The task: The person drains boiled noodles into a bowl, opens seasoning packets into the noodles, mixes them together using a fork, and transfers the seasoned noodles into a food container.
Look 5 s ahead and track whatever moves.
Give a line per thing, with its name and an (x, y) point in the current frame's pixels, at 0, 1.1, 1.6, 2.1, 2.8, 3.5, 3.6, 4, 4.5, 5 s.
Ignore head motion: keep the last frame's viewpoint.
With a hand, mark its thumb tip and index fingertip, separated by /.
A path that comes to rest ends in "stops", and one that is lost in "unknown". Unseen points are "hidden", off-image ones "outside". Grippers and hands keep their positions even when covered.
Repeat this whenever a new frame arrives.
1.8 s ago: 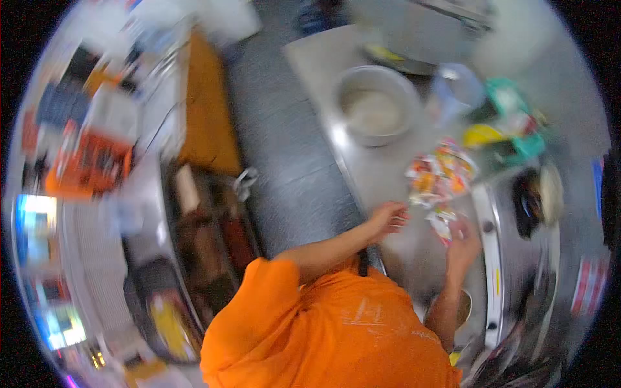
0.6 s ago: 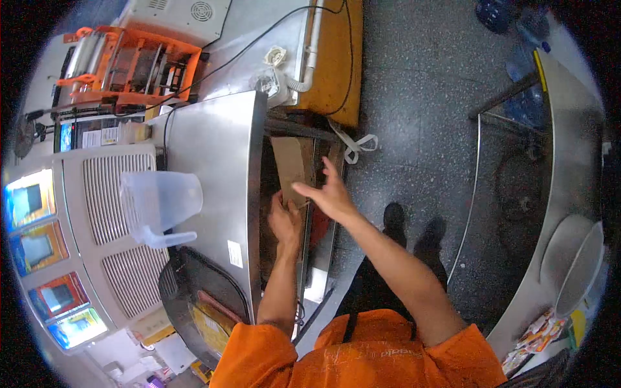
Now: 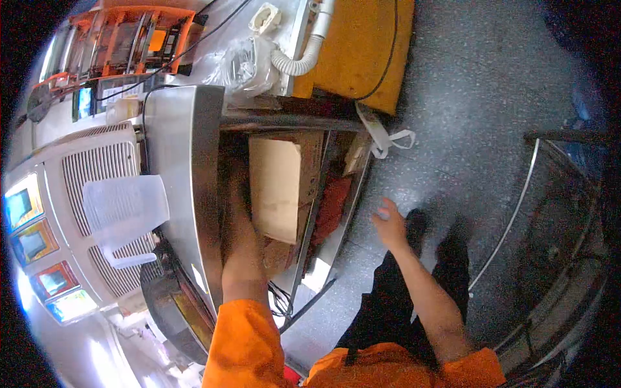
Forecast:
left hand: (236, 159)/(243, 158) (435, 286)/(425, 281) outside outside outside outside outside unknown
right hand: (371, 217)/(382, 198) (409, 341)/(418, 331) unknown

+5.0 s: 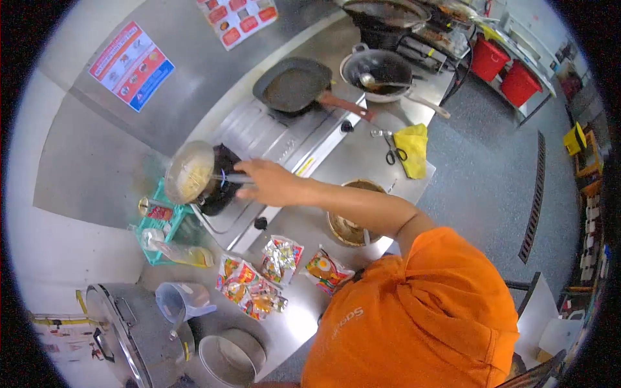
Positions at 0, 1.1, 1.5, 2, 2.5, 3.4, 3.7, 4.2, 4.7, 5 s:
metal fork: (364, 233) (367, 210) (361, 209) (255, 210) (148, 209) (167, 180) (173, 172) (181, 190) stops
left hand: (279, 386)/(292, 377) (379, 241)/(372, 247) (364, 232)/(375, 240) (251, 293)/(255, 286) (135, 231)/(139, 235) (170, 194)/(170, 194) (163, 189)/(162, 189) (167, 196)/(167, 197) (155, 189)/(153, 190) (169, 195)/(166, 195)
right hand: (247, 190)/(242, 165) (366, 218)/(375, 216) (362, 216)/(367, 220) (237, 183)/(223, 170) (195, 132)/(195, 127) (193, 160)/(194, 155) (190, 132)/(196, 121) (201, 128)/(212, 120) stops

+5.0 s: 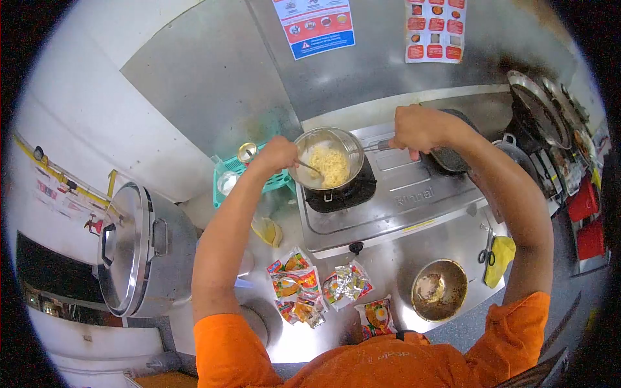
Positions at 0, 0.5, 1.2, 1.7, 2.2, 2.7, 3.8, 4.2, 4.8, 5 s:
wire mesh strainer with long handle: (328, 158) (330, 158) (329, 159) (329, 158) (329, 158) (328, 159) (327, 133) (330, 134) (328, 141) (332, 143)
metal fork: (309, 167) (309, 163) (310, 157) (312, 142) (315, 169) (288, 149) (293, 178) (290, 184) (280, 188) (272, 197)
boiled yellow noodles: (329, 165) (326, 165) (327, 165) (327, 166) (330, 163) (329, 163) (327, 139) (330, 140) (328, 148) (331, 150)
left hand: (293, 167)/(288, 164) (294, 154)/(288, 153) (293, 162)/(288, 159) (291, 148)/(286, 147) (297, 166)/(293, 166) (278, 172)/(276, 172) (276, 213)/(276, 213) (278, 210)/(277, 211) (280, 219)/(278, 218) (276, 231)/(279, 230)
right hand: (394, 145)/(411, 148) (401, 142)/(413, 152) (400, 157)/(414, 156) (403, 161)/(416, 162) (403, 163)/(415, 165) (418, 180)/(423, 187) (432, 183)/(434, 183) (427, 185)/(430, 185) (421, 196)/(422, 198) (424, 204)/(423, 208)

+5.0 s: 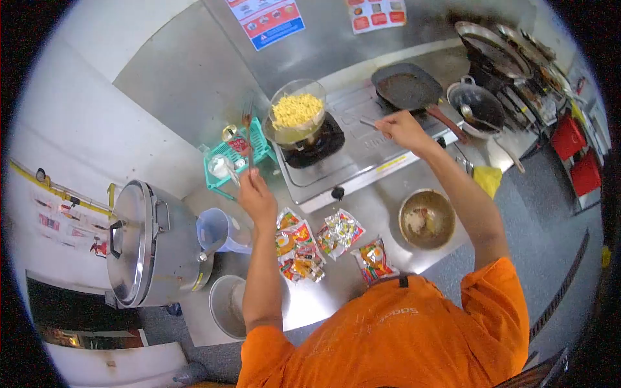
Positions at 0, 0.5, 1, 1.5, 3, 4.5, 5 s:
wire mesh strainer with long handle: (297, 107) (297, 115) (416, 184) (434, 227) (298, 121) stops
metal fork: (249, 144) (283, 149) (289, 178) (351, 199) (374, 211) (410, 261) (410, 261)
colorful instant noodle packet: (374, 260) (374, 260) (374, 260) (374, 260) (374, 260) (356, 270) (345, 277)
boiled yellow noodles: (296, 111) (296, 118) (411, 178) (431, 220) (421, 226) stops
left hand: (257, 170)/(260, 171) (271, 170)/(271, 170) (290, 209)/(296, 210) (338, 227)/(340, 231) (361, 252)/(362, 257) (354, 266)/(352, 261) (331, 264)/(328, 260)
right hand: (377, 126)/(379, 132) (368, 137)/(371, 147) (494, 260)/(493, 265) (483, 293)/(487, 283) (376, 136)/(374, 121) (358, 286)/(357, 271) (344, 277)/(343, 269)

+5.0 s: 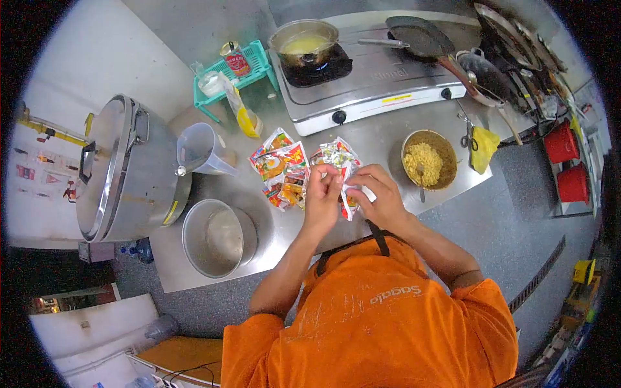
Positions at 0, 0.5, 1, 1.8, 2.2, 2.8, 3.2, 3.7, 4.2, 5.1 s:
colorful instant noodle packet: (349, 197) (344, 195) (350, 173) (347, 172) (339, 182) (327, 185) (324, 182) (323, 180) (327, 192) (321, 185)
dry noodle block: hidden hidden hidden (354, 162) (348, 179) (340, 184) (336, 187) hidden hidden hidden
silver seasoning sachet: hidden hidden hidden hidden hidden hidden hidden (330, 169) (320, 158) (323, 171)
left hand: (339, 176)/(334, 171) (334, 174)/(325, 171) (347, 172)/(344, 168) (321, 160)/(320, 160) (320, 153)/(324, 156) (311, 159)/(321, 163) (317, 174)/(326, 181) (316, 175)/(324, 180) (313, 172)/(324, 175) (309, 174)/(320, 171)
right hand: (353, 192)/(353, 181) (352, 191)/(354, 183) (358, 171)/(361, 166) (384, 152)/(381, 141) (367, 172)/(347, 157) (353, 192)/(343, 181) (346, 190)/(334, 176) (341, 160)/(339, 154) (335, 192)/(313, 170) (345, 184)/(332, 178)

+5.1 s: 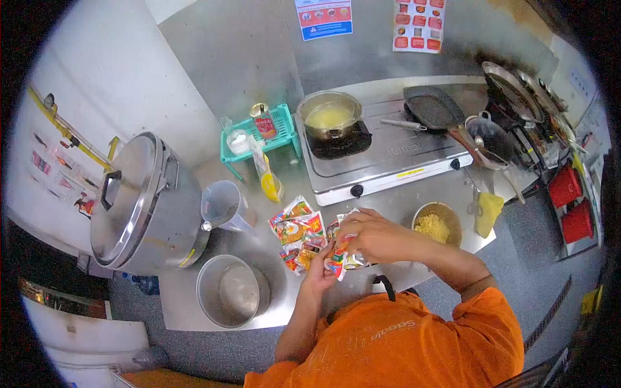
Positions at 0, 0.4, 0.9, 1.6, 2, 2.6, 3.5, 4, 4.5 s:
colorful instant noodle packet: (338, 256) (296, 137) (328, 94) (335, 89) (327, 85) (330, 84) (310, 218) (319, 280) (322, 290)
left hand: (326, 244)/(336, 242) (261, 144)/(264, 142) (321, 76)/(314, 81) (329, 74)/(320, 73) (318, 70)/(314, 74) (321, 64)/(316, 68) (284, 210)/(293, 200) (299, 283)/(304, 285) (303, 295)/(299, 291)
right hand: (362, 260)/(351, 255) (379, 259)/(373, 250) (430, 142)/(430, 139) (340, 75)/(342, 66) (328, 69)/(334, 72) (324, 68)/(331, 72) (398, 113)/(389, 96) (405, 143)/(394, 125) (354, 202)/(359, 204)

